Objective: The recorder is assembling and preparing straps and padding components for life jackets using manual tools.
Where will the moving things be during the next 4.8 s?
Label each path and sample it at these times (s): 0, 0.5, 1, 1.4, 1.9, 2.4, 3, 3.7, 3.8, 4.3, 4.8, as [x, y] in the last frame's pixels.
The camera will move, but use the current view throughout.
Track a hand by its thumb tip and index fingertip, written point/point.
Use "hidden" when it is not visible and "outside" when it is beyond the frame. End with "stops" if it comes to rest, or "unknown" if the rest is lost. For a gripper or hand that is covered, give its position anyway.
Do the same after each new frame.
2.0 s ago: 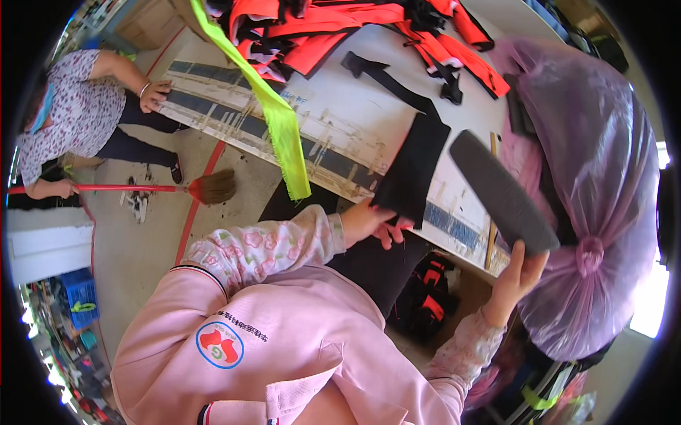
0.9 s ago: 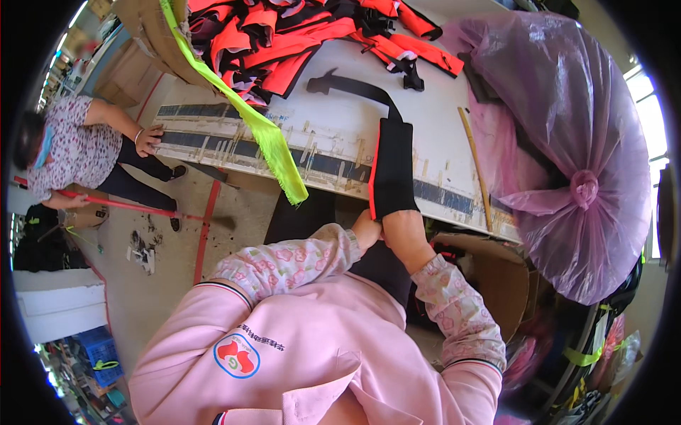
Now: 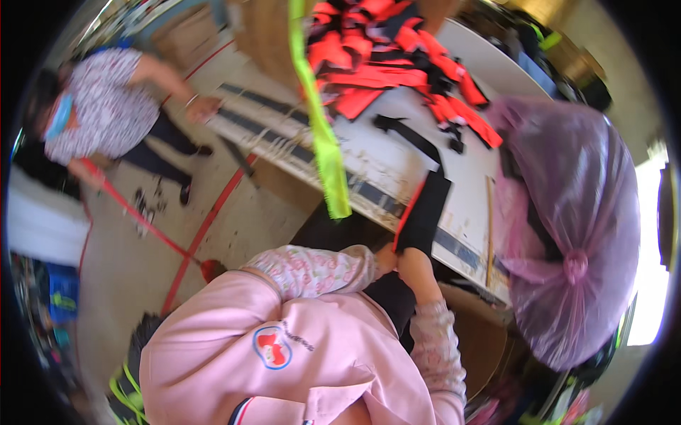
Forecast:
black and orange strap sleeve with buckle: [424, 212] [432, 216] [420, 207] [418, 205] [419, 203] [405, 214] [467, 365] hidden hidden hidden hidden
black and orange strap sleeve with buckle: [441, 110] [441, 110] [441, 110] [441, 110] [441, 110] [441, 110] [441, 110] [441, 110] [445, 107] [498, 108] [433, 182]
left hand: [410, 251]/[416, 252] [409, 259]/[412, 263] [407, 244]/[411, 249] [393, 250]/[394, 244] [387, 241]/[389, 242] [386, 243]/[384, 247] [411, 254]/[415, 253] [401, 227]/[402, 227] [400, 227]/[401, 228] [403, 224]/[405, 225] [400, 208]/[405, 206]
right hand: [399, 258]/[399, 261] [406, 254]/[405, 263] [436, 252]/[446, 230] [399, 247]/[405, 225] [395, 238]/[411, 220] [410, 185]/[433, 168] [478, 374]/[483, 362] [452, 116]/[452, 131] [445, 117]/[444, 131] [522, 138]/[518, 147] [417, 240]/[416, 232]

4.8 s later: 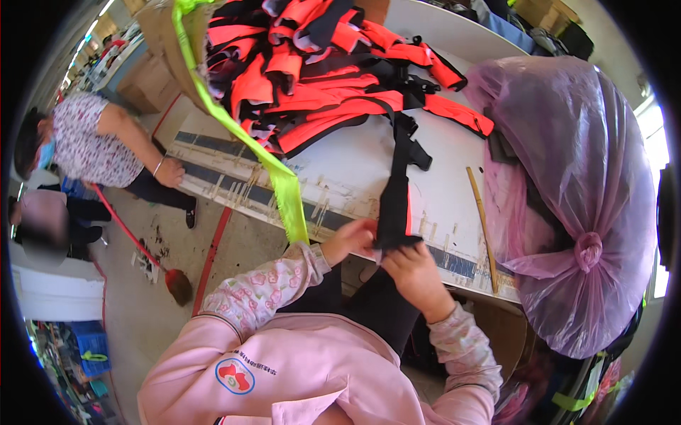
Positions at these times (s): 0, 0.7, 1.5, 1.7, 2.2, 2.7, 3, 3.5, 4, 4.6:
black and orange strap sleeve with buckle: [396, 210] [408, 230] [400, 229] [397, 229] [389, 230] [388, 230] [395, 239] [393, 218] [402, 216] [391, 225]
left hand: [373, 237]/[381, 229] [399, 260]/[394, 256] [377, 250]/[366, 251] [368, 250]/[362, 251] [381, 260]/[386, 264] [377, 260]/[386, 263] [395, 263]/[405, 270] [405, 248]/[417, 258] [403, 247]/[420, 254] [403, 258]/[421, 263]
right hand: [394, 270]/[391, 263] [424, 269]/[441, 252] [417, 259]/[422, 248] [408, 263]/[415, 252] [393, 269]/[405, 256] [393, 268]/[406, 252] [397, 269]/[415, 244] [404, 248]/[413, 219] unknown

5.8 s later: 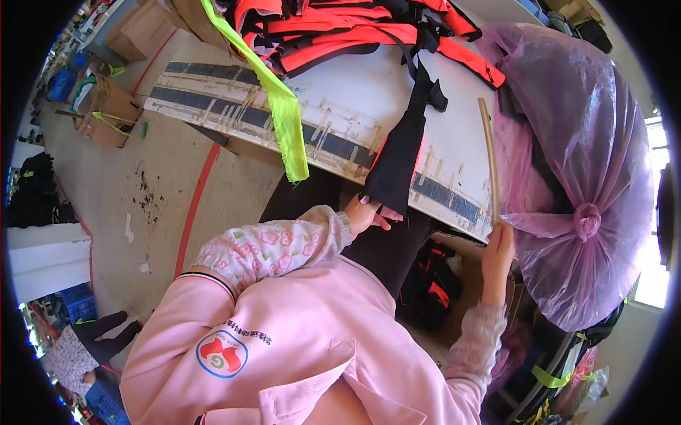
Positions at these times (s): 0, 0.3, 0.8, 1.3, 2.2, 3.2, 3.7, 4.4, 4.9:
black and orange strap sleeve with buckle: [397, 165] [398, 167] [399, 172] [392, 163] [404, 162] [401, 154] [400, 153] [406, 143] [407, 143]
wooden stick: [493, 161] [407, 265] [403, 233] [389, 215] [392, 217] [487, 147] stops
gray foam pad: hidden hidden hidden hidden hidden hidden [531, 156] [403, 242] [401, 204]
left hand: [385, 193]/[397, 204] [388, 196]/[398, 208] [387, 205]/[394, 214] [389, 209]/[395, 213] [389, 210]/[397, 206] [382, 191]/[388, 206] [384, 190]/[389, 205] [394, 180]/[403, 181] [389, 177]/[407, 189]
right hand: [495, 232]/[495, 231] [422, 323]/[415, 322] [406, 277]/[398, 287] [396, 222]/[387, 234] [397, 220]/[385, 229] [544, 213]/[546, 211] [520, 188]/[533, 173] [420, 242]/[417, 224] [396, 264]/[403, 226]

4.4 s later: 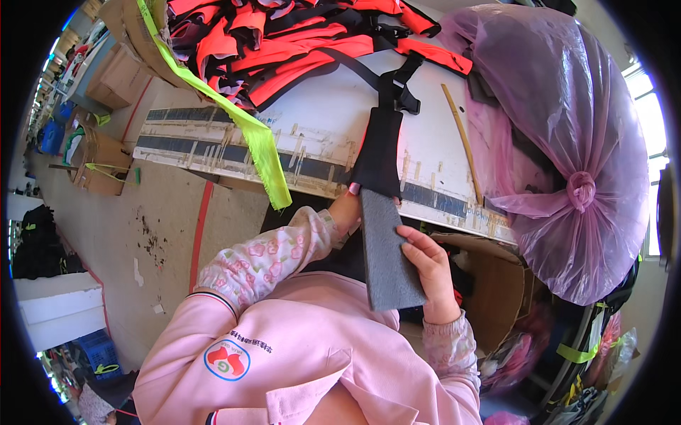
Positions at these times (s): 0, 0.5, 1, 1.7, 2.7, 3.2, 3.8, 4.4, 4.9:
black and orange strap sleeve with buckle: [380, 152] [380, 152] [386, 159] [391, 166] [371, 152] [366, 167] [363, 168] [367, 161] [360, 155]
gray foam pad: [389, 250] [377, 214] [380, 227] hidden hidden hidden hidden hidden hidden
left hand: [374, 191]/[384, 190] [369, 188]/[390, 196] [371, 205]/[383, 202] [384, 215]/[392, 215] [387, 189]/[391, 186] [368, 219]/[375, 219] [365, 221]/[368, 222] [359, 209]/[362, 218] [356, 204]/[360, 216]
right hand: [405, 247]/[400, 230] [385, 272]/[382, 235] [400, 236]/[390, 210] [384, 224]/[386, 216] [369, 204]/[374, 197] [368, 233]/[365, 226] [353, 218]/[355, 222] [353, 210]/[353, 210] [358, 213]/[350, 190]

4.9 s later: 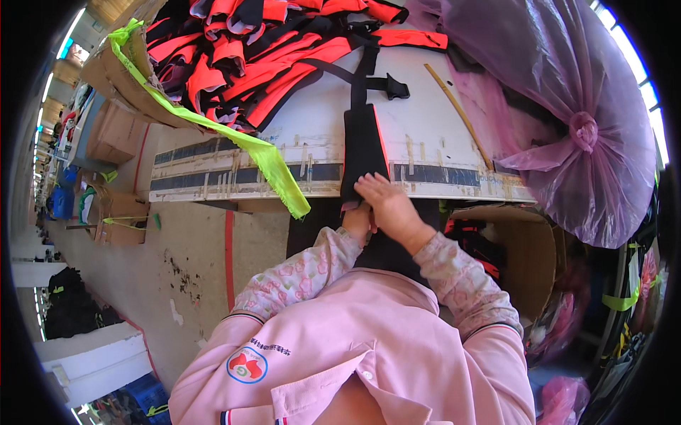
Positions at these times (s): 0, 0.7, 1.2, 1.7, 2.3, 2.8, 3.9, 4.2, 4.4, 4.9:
black and orange strap sleeve with buckle: [365, 151] [360, 153] [363, 169] [490, 232] [491, 258] [540, 298] hidden hidden hidden hidden
black and orange strap sleeve with buckle: hidden hidden hidden [259, 91] [508, 179] [502, 192] [410, 140] [382, 174] [384, 169] [372, 163]
left hand: [372, 198]/[379, 209] [362, 199]/[370, 204] [377, 212]/[376, 216] [351, 163]/[345, 148] [448, 198]/[488, 185] [463, 208]/[486, 194] [350, 147]/[397, 161] [377, 187]/[384, 182] [386, 212]/[386, 184] [366, 208]/[365, 190]
right hand: [375, 206]/[362, 185] [371, 201]/[367, 189] [337, 140]/[349, 111] [498, 221]/[491, 200] [504, 250]/[499, 233] [549, 291]/[544, 277] [424, 141]/[417, 127] [412, 199]/[411, 169] [407, 217]/[398, 184] [392, 207]/[391, 186]

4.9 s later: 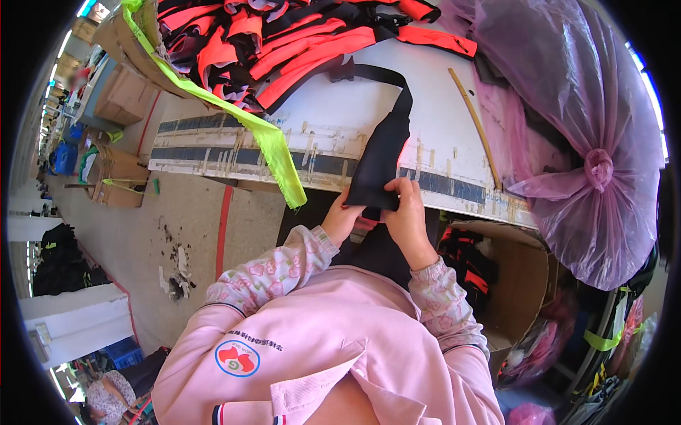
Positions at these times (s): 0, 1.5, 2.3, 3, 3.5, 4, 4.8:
black and orange strap sleeve with buckle: [380, 161] [384, 172] [389, 169] [395, 168] [399, 169] [392, 167] [397, 164]
wooden stick: [478, 126] [478, 126] [475, 124] [475, 133] [422, 272] [403, 228] [408, 226]
left hand: [366, 206]/[367, 188] [378, 209]/[387, 206] [382, 207]/[394, 207] [388, 204]/[398, 207] [390, 204]/[397, 205] [395, 213]/[404, 218] [395, 208]/[404, 213]
right hand: [393, 210]/[395, 189] [365, 161]/[394, 128] [484, 166]/[488, 154] [498, 186]/[497, 186] [448, 324]/[439, 333] [408, 239]/[401, 254] [413, 252]/[402, 263]

